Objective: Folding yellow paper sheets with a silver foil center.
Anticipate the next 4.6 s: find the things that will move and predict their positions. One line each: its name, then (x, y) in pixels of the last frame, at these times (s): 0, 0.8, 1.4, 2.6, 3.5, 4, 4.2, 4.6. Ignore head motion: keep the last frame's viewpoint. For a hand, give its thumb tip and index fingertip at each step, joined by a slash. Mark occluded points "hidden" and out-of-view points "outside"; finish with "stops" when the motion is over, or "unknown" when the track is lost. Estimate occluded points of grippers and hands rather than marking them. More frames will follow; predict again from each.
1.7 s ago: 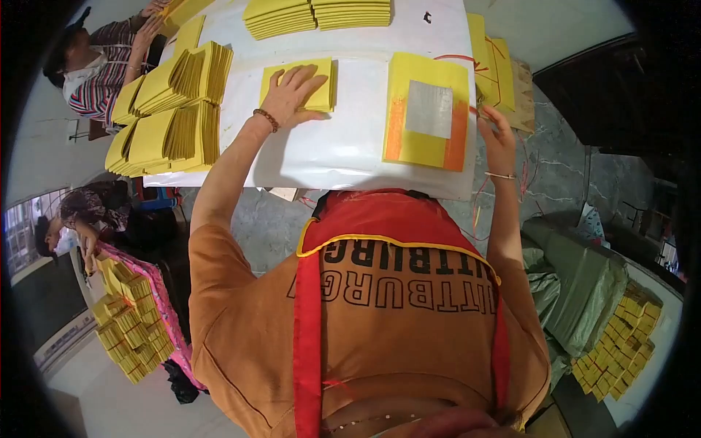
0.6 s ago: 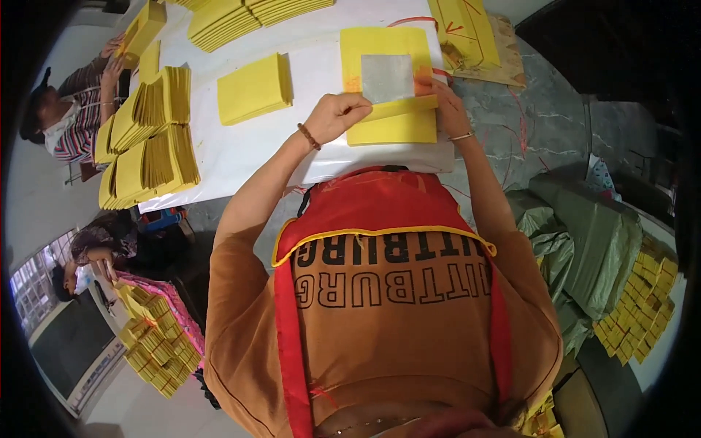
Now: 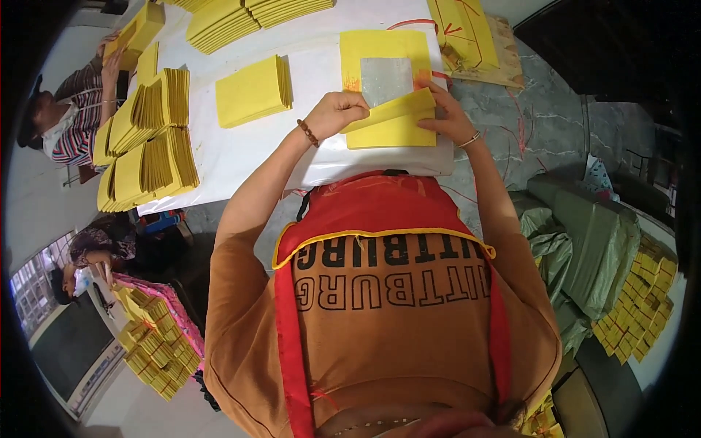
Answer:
yellow paper with silver foil center: (387, 83) (388, 88) (386, 89) (386, 85) (386, 86) (389, 85) (388, 87) (389, 109)
left hand: (365, 112)/(366, 117) (373, 119)/(378, 114) (384, 150)/(402, 124) (386, 148)/(399, 121) (386, 137)/(397, 123) (374, 131)/(373, 100) (352, 115)/(366, 95) (342, 128)/(363, 121)
right hand: (421, 124)/(417, 93) (426, 120)/(418, 95) (427, 105)/(416, 92) (428, 104)/(417, 96) (428, 103)/(417, 97) (424, 111)/(419, 98) (424, 110)/(419, 99) (436, 127)/(427, 117)

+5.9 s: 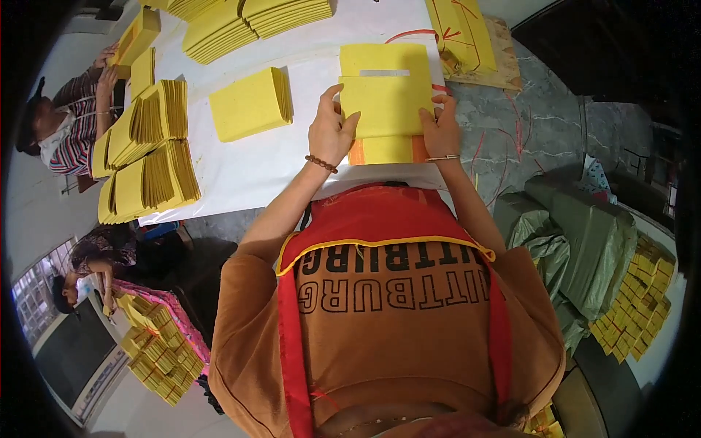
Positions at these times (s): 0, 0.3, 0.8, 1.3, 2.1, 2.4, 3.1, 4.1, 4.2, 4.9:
yellow paper with silver foil center: (386, 106) (386, 105) (384, 102) (387, 99) (257, 101) (257, 103) (244, 101) stops
left hand: (357, 118)/(339, 91) (405, 147)/(417, 117) (394, 142)/(398, 116) (397, 134)/(408, 97) (253, 114)/(258, 90) (262, 124)/(262, 96) (356, 146)/(369, 120) (380, 135)/(380, 135) (378, 135)/(379, 134) (376, 127)/(376, 128)
right hand: (422, 111)/(436, 100) (424, 111)/(436, 100) (388, 129)/(391, 98) (407, 120)/(411, 80) (443, 113)/(470, 86) (439, 115)/(447, 90) (422, 123)/(418, 109) (425, 118)/(416, 110) (424, 118)/(416, 110) (422, 133)/(413, 116)

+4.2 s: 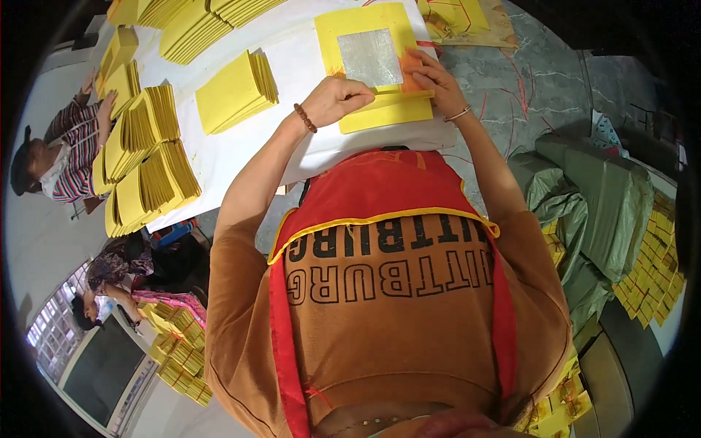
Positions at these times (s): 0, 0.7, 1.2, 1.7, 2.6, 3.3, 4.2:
yellow paper with silver foil center: (370, 62) (371, 62) (372, 67) (377, 72) (372, 66) (377, 64) (235, 88)
left hand: (368, 99)/(369, 99) (364, 92)/(365, 93) (331, 99)/(351, 86) (341, 85)/(339, 92) (393, 100)/(401, 63) (397, 101)/(397, 68) (247, 107)/(246, 82)
right hand: (415, 77)/(406, 70) (416, 92)/(403, 76) (427, 89)/(414, 80) (414, 73)/(415, 70) (413, 60)/(421, 57) (400, 89)/(405, 58) (428, 76)/(429, 59)

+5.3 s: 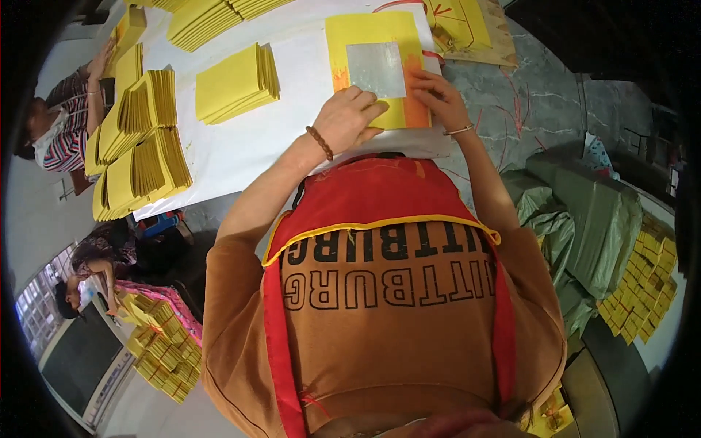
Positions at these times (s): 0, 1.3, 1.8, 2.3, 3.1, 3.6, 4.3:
yellow paper with silver foil center: (377, 72) (378, 72) (376, 98) (377, 80) (373, 80) (375, 73) (233, 85)
left hand: (377, 129)/(383, 109) (370, 118)/(372, 99) (341, 123)/(353, 114) (343, 88)/(339, 93) (392, 129)/(390, 89) (384, 102)/(392, 74) (243, 110)/(242, 82)
right hand: (417, 94)/(414, 85) (416, 103)/(413, 89) (423, 125)/(417, 114) (414, 85)/(424, 67) (403, 100)/(408, 78) (422, 82)/(418, 62) (436, 78)/(434, 64)

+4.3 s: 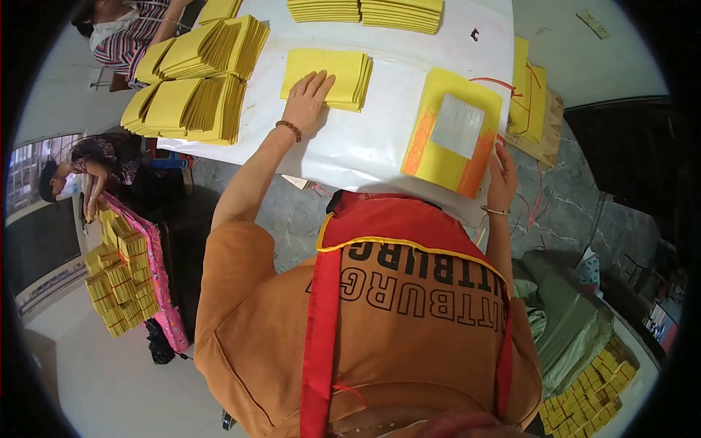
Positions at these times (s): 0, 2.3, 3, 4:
yellow paper with silver foil center: (456, 128) (449, 128) (445, 149) (451, 136)
left hand: (317, 102)/(332, 77) (425, 160)/(432, 149) (412, 158)/(417, 152) (433, 130)/(431, 97)
right hand: (494, 158)/(497, 145) (469, 170)/(469, 154) (471, 183)/(467, 171) (471, 152)/(482, 145)

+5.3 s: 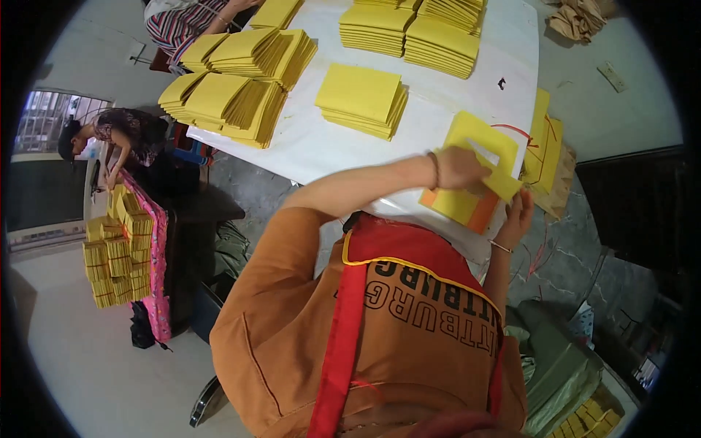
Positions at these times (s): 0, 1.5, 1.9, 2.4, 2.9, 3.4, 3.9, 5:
yellow paper with silver foil center: (478, 171) (360, 89) stops
left hand: (471, 184)/(484, 169) (438, 193)/(455, 172) (451, 202)/(451, 195) (450, 187)/(449, 188) (449, 182)/(446, 185) (430, 173)/(451, 174) (446, 163)/(438, 164) (459, 206)/(476, 182)
right hand: (512, 197)/(519, 185) (484, 203)/(490, 192) (484, 203)/(486, 193) (505, 196)/(489, 192) (488, 207)/(485, 197) (491, 211)/(490, 197) (486, 194)/(497, 185) (468, 196)/(484, 180)

